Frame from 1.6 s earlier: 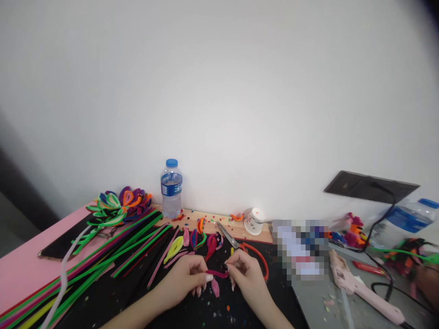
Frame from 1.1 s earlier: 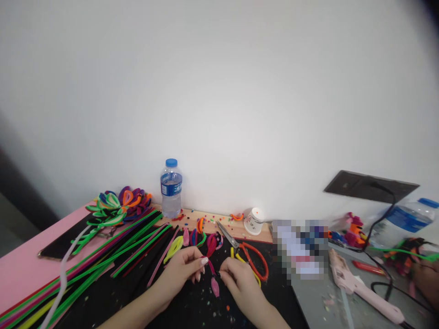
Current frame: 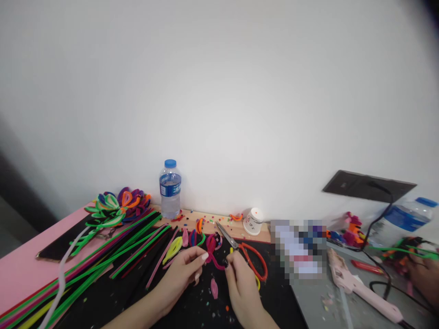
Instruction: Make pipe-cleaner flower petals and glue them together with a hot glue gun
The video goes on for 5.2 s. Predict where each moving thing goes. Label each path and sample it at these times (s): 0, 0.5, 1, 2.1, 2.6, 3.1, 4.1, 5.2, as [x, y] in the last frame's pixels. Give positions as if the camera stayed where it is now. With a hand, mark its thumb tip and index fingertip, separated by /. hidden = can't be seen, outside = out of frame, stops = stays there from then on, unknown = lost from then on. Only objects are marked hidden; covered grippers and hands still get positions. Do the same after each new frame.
magenta pipe cleaner piece: [215, 262] [218, 271] [219, 277] [219, 279] [219, 267] [220, 265] [214, 252] [212, 248]
pink hot glue gun: [348, 281] [348, 281] [348, 281] [348, 281] [348, 281] [348, 281] [344, 277] [324, 260]
left hand: [209, 253]/[206, 262] [214, 275]/[215, 264] [216, 279]/[214, 280] [213, 292]/[207, 297] [213, 270]/[209, 272] [213, 270]/[208, 262] [208, 256]/[201, 252] [206, 253]/[201, 249]
right hand: [230, 265]/[225, 272] [231, 262]/[226, 270] [230, 268]/[224, 274] [233, 264]/[230, 271] [235, 259]/[232, 269] [236, 256]/[235, 266] [351, 273]/[344, 262] [310, 262]/[309, 259]

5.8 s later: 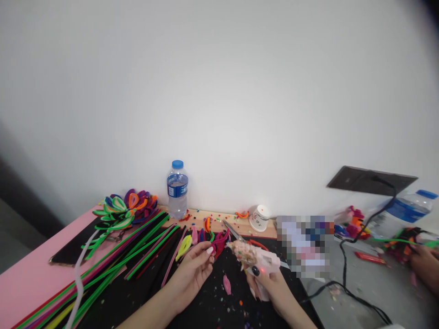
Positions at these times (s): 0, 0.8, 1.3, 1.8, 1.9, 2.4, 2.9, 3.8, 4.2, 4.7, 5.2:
pink hot glue gun: [259, 260] [252, 264] stops
left hand: [212, 252]/[209, 244] [213, 258]/[212, 248] [213, 258]/[213, 249] [213, 259]/[213, 249] [213, 259]/[212, 249] [214, 259]/[212, 250] [214, 260]/[212, 249] [216, 260]/[213, 250] [216, 258]/[213, 249] [215, 255]/[211, 247] [214, 253]/[211, 247]
right hand: [254, 265]/[247, 270] [240, 279]/[234, 259] [240, 277]/[234, 263] [240, 276]/[232, 262] [240, 275]/[232, 262] [239, 277]/[232, 263] [242, 273]/[234, 265] [243, 273]/[236, 272] unknown

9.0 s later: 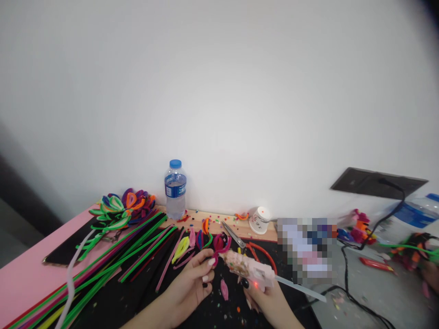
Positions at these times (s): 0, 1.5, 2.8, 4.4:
pink hot glue gun: [254, 271] [257, 270] [286, 254] [358, 277]
right hand: [243, 279]/[242, 285] [245, 276]/[243, 284] [269, 256]/[269, 275] [362, 282]/[357, 276]

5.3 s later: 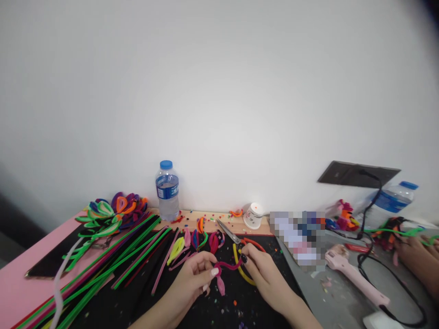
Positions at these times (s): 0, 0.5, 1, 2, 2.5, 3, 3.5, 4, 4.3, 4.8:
magenta pipe cleaner piece: [228, 266] [228, 269] [225, 270] [219, 271] [218, 271] [219, 272] stops
left hand: [221, 268]/[217, 264] [221, 269]/[218, 266] [217, 262]/[215, 258] [214, 261]/[213, 255] [215, 261]/[214, 256] [216, 262]/[215, 258] [217, 265]/[217, 261] stops
right hand: [245, 257]/[245, 268] [242, 262]/[246, 276] [237, 271]/[238, 285] [233, 282]/[231, 291] [233, 281]/[231, 290] [234, 278]/[231, 285] [234, 276]/[231, 283] [234, 277]/[230, 284] [235, 277]/[231, 286] [235, 279]/[231, 287]

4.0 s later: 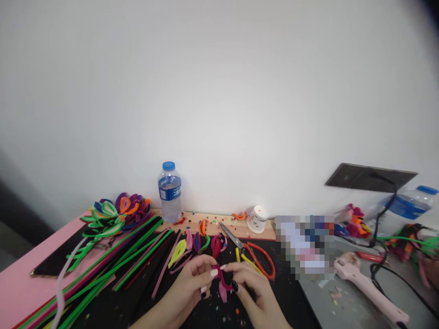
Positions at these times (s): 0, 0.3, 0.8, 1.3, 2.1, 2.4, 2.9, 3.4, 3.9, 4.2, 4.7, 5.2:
left hand: [219, 270]/[217, 268] [219, 270]/[217, 269] [220, 271]/[217, 268] [220, 270]/[214, 273] [221, 272]/[212, 274] [222, 273]/[212, 276] [221, 273]/[212, 276] [221, 271]/[219, 263] [222, 272]/[221, 270] [222, 272]/[219, 269] [225, 281]/[218, 272] [225, 282]/[219, 278]
right hand: [237, 283]/[232, 291] [237, 284]/[233, 293] [238, 286]/[233, 295] [237, 289]/[231, 300] [235, 292]/[228, 302] [235, 293]/[227, 302] [235, 292]/[227, 301] [235, 290]/[228, 301] [236, 290]/[229, 300] [237, 285]/[232, 295] [238, 274]/[236, 286] [237, 276]/[236, 288]

